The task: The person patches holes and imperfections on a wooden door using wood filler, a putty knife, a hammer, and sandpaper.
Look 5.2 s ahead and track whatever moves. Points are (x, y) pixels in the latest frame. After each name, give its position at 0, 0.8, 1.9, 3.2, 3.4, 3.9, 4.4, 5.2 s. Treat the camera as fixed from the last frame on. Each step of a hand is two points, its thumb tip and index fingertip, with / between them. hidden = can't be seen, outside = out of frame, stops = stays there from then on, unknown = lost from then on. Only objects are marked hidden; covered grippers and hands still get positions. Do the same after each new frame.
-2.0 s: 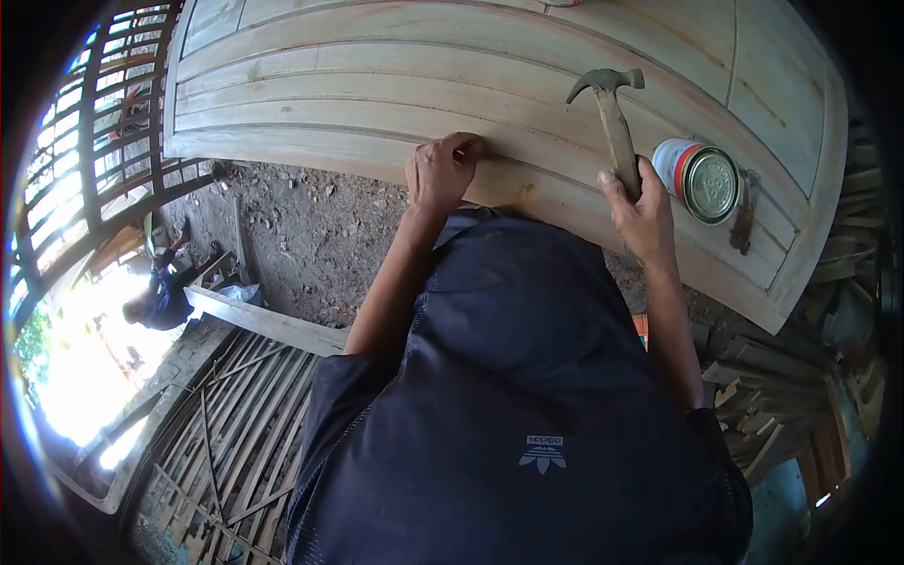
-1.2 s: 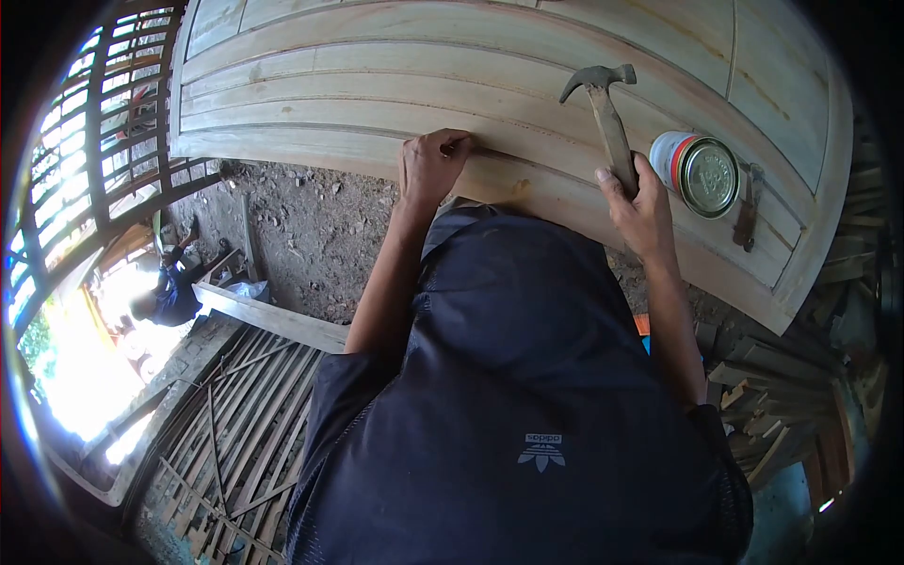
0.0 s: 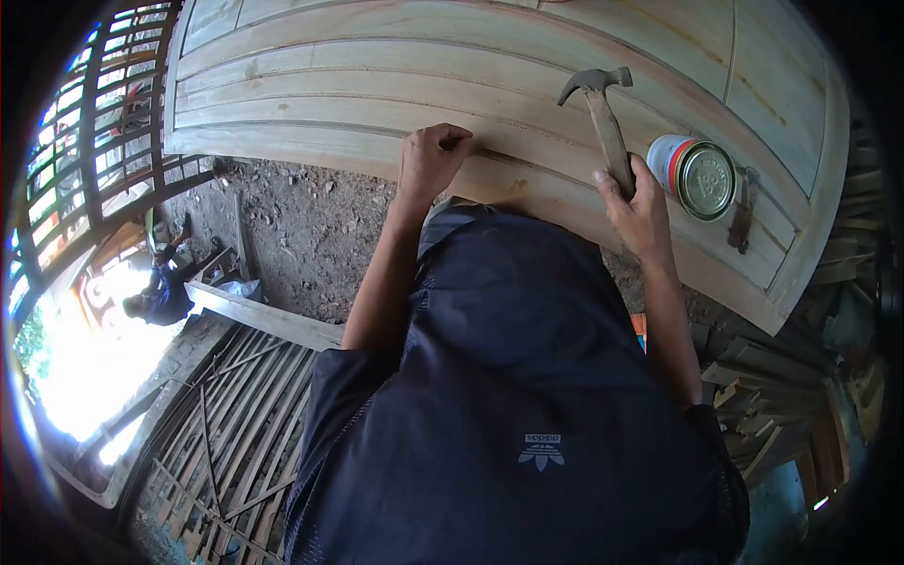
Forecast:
claw hammer with wooden handle: (596, 131) (579, 135) (522, 119) (523, 127) (523, 121) (522, 122) (522, 124) (519, 138)
small metal nail: hidden (469, 146) (471, 142) (472, 146) (447, 154) (409, 215) hidden hidden
left hand: (469, 142)/(466, 136) (478, 147)/(472, 135) (477, 152)/(457, 117) (474, 153)/(452, 118) (458, 153)/(440, 123) (384, 185)/(381, 183) (390, 184)/(388, 182) (429, 159)/(463, 147)

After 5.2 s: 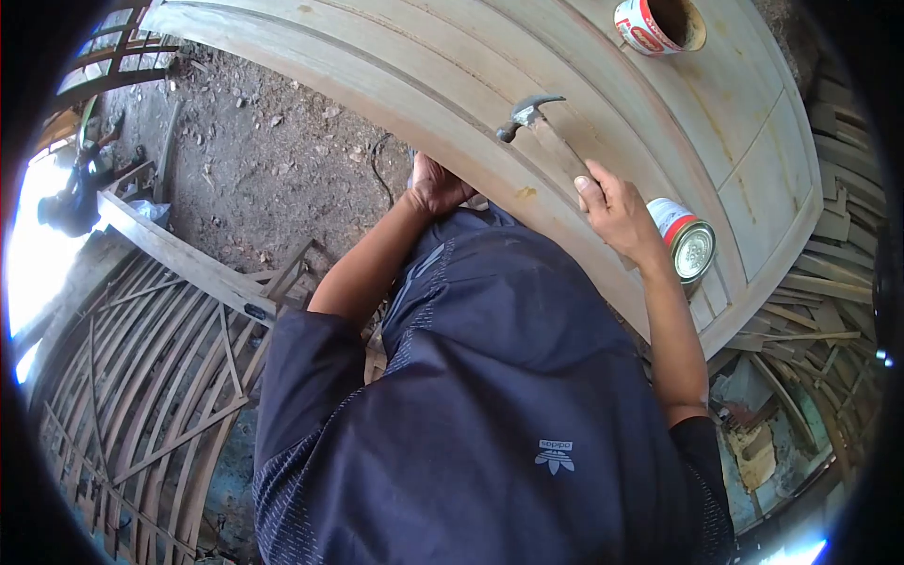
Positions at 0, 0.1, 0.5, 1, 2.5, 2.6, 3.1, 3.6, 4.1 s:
claw hammer with wooden handle: (561, 153) (558, 155) (562, 153) (568, 177) (712, 265) (730, 267) (749, 247) (743, 241) (738, 253)
left hand: (439, 129)/(483, 133) (440, 132)/(482, 134) (438, 128)/(484, 130) (427, 132)/(468, 134) outside outside (655, 22)/(650, 22) (655, 21)/(652, 21) (680, 6)/(683, 10)
right hand: (580, 178)/(585, 165) (576, 181)/(583, 164) (579, 181)/(583, 171) (568, 215)/(577, 198) (699, 298)/(701, 267) (715, 297)/(715, 268) (740, 264)/(736, 248) (733, 260)/(731, 243) (726, 276)/(728, 255)

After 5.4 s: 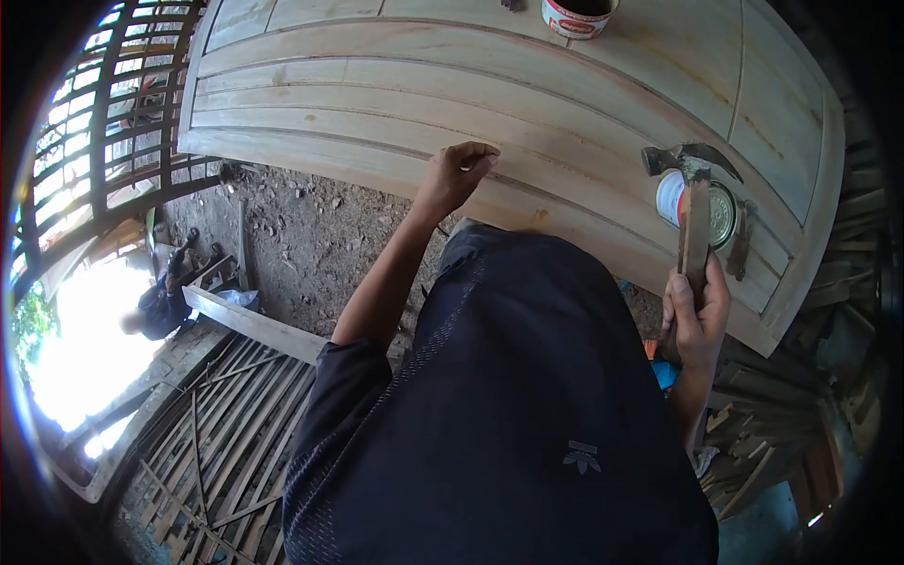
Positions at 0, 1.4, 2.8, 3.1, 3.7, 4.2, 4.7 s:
claw hammer with wooden handle: (694, 237) (670, 223) (551, 168) (552, 170) (551, 173) (558, 163) (586, 157)
right hand: (678, 273)/(681, 239) (659, 268)/(666, 226) (574, 192)/(565, 152) (572, 196)/(564, 159) (579, 194)/(569, 159) (585, 196)/(575, 159) (609, 194)/(606, 154)

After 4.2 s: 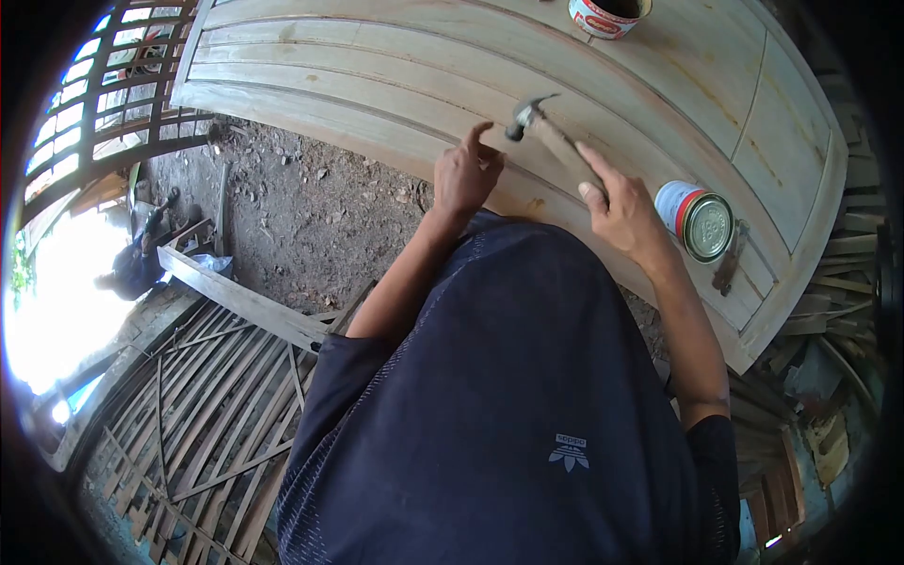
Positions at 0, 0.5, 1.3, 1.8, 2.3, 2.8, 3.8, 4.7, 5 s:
claw hammer with wooden handle: (565, 151) (596, 148) (580, 152) (553, 157) (553, 150) (669, 160) (666, 225) (668, 219) (683, 228)
left hand: (501, 157)/(488, 126) (497, 152)/(492, 145) (501, 156)/(499, 149) unknown
right hand: (588, 188)/(582, 149) (614, 189)/(615, 149) (604, 192)/(603, 151) (573, 185)/(567, 147) (577, 183)/(570, 144) (673, 205)/(675, 163) (665, 267)/(676, 229) (665, 263)/(678, 221) (676, 274)/(691, 234)

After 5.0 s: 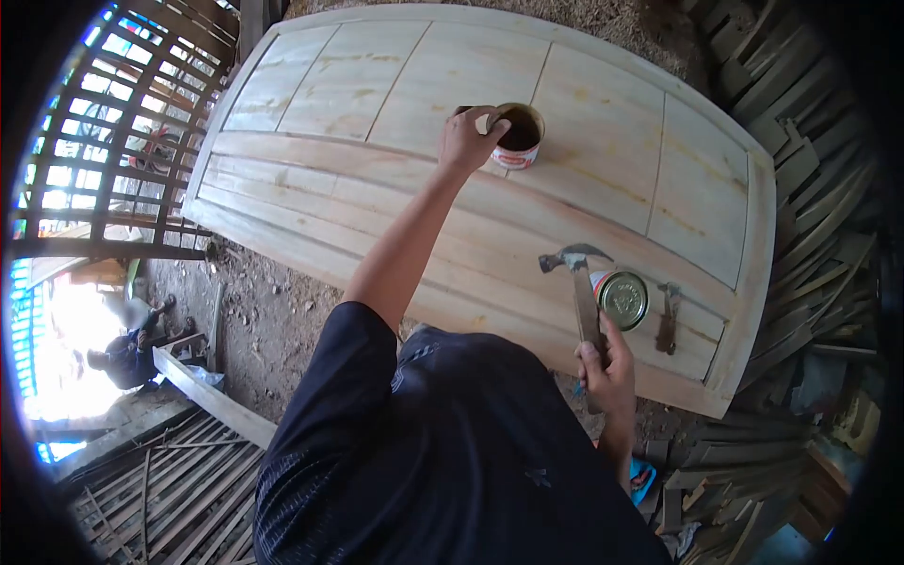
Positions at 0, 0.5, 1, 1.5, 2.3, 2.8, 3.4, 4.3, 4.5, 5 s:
claw hammer with wooden handle: (586, 308) (593, 304) (505, 304) (425, 374) (394, 419) (410, 450) (415, 481) hidden hidden hidden
open red and white can with dark interior: (516, 136) (510, 142) (377, 317) (371, 443) (439, 498) (449, 503) (442, 505) (443, 501) (443, 501) hidden
left hand: (505, 126)/(490, 115) (491, 152)/(488, 157) (371, 347)/(376, 339) (382, 456)/(385, 451) (444, 500)/(444, 496) (453, 504)/(453, 502) (448, 508)/(449, 505) (450, 505)/(459, 506) (437, 512)/(440, 512) (393, 437)/(399, 436)
right hand: (586, 345)/(596, 311) (591, 345)/(603, 308) (522, 339)/(519, 297) (446, 394)/(431, 361) (401, 424)/(398, 417) (415, 457)/(413, 447) (414, 481)/(416, 481) (477, 426)/(474, 418) (498, 436)/(505, 434) (552, 398)/(559, 390)

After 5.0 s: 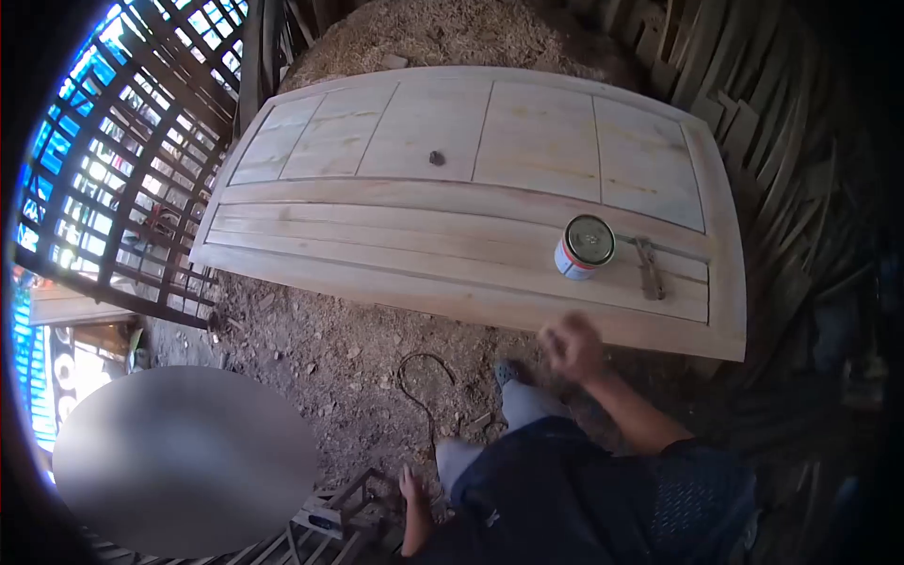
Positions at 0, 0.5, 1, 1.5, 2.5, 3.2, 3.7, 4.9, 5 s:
white and red wood filler can: (582, 250) (564, 245) stops
round metal can lid: (589, 240) (565, 233) (563, 222) (568, 218) (420, 234) (456, 224) (558, 215) (497, 177) (497, 177)
putty knife: (650, 268) (650, 268) (645, 260) (641, 246) (579, 236) (587, 241) (620, 231) (379, 207) (372, 210)
left hand: (400, 465)/(407, 464) (416, 317)/(408, 298) (562, 251)/(570, 192) (563, 243)/(575, 201) (423, 235)/(410, 227) (465, 233)/(444, 219) (564, 254)/(558, 199) (392, 215)/(372, 199) (381, 218)/(359, 202)
right hand: (545, 341)/(550, 333) (555, 253)/(563, 192) (642, 273)/(652, 256) (646, 246)/(638, 231) (584, 226)/(590, 228) (598, 243)/(591, 234) (614, 236)/(622, 224) (373, 219)/(366, 188) (364, 218)/(357, 191)

